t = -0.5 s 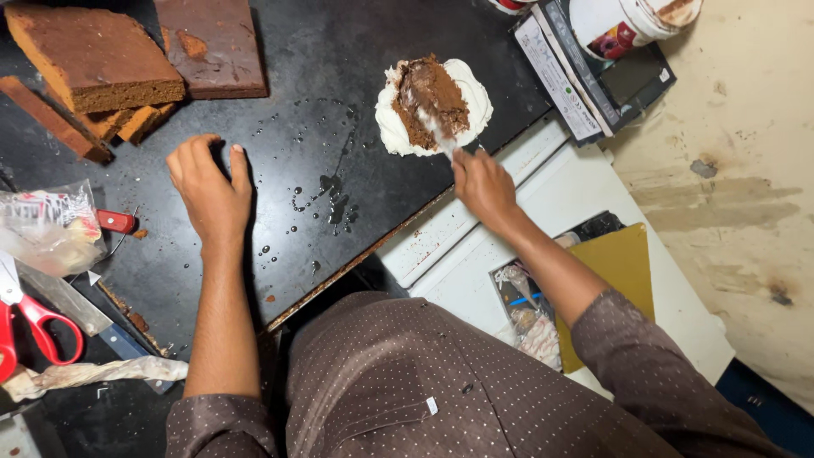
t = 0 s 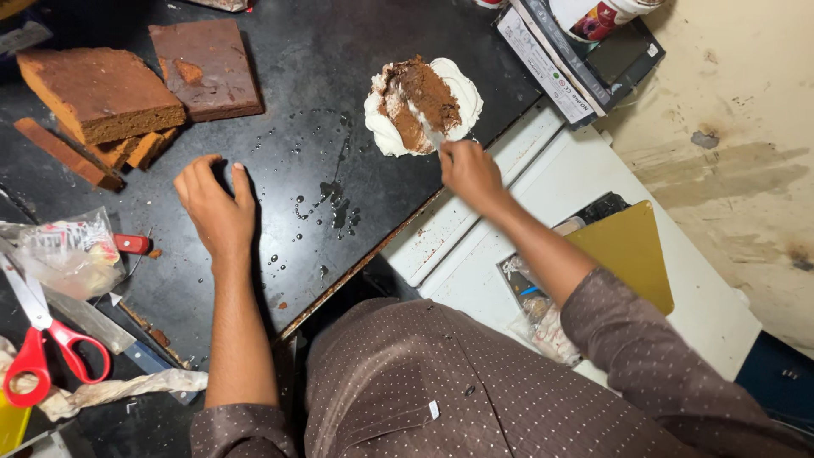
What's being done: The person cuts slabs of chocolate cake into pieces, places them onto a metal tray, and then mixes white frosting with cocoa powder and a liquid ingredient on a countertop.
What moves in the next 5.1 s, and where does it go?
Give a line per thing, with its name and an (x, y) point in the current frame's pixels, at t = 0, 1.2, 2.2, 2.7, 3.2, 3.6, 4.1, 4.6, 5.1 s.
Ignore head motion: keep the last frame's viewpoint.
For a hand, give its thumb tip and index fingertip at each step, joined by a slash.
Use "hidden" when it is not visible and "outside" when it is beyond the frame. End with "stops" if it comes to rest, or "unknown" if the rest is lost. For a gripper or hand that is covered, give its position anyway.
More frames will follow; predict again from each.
metal palette knife with blue handle: (435, 136) (439, 125) (456, 123) (426, 121) (451, 105) (458, 121) (438, 108) (472, 112) (470, 120)
left hand: (237, 168)/(219, 161) (232, 168)/(213, 160) (234, 168)/(215, 160) (230, 164)/(212, 154) (227, 162)/(207, 152) (226, 161)/(206, 150) (222, 160)/(202, 149) (232, 160)/(207, 151) (232, 163)/(208, 155)
right hand: (446, 159)/(444, 151) (454, 145)/(452, 144) (465, 150)/(463, 143) (440, 143)/(435, 138) (459, 131)/(454, 123) (467, 146)/(463, 143) (448, 138)/(443, 132) (485, 126)/(482, 124) (475, 142)/(474, 138)

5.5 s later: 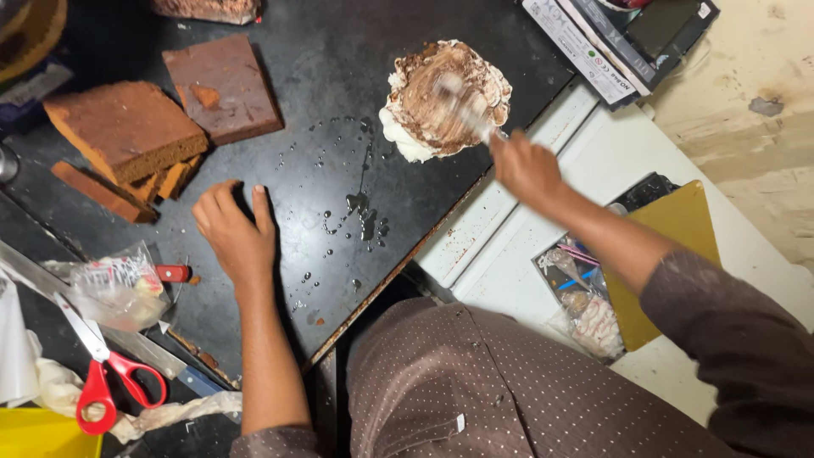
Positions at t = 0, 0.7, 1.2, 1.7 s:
metal palette knife with blue handle: (483, 127) (426, 150) (485, 135) (539, 101)
right hand: (494, 149)/(490, 146) (456, 168)/(446, 154) (497, 161)/(492, 154) (533, 124)/(530, 124)

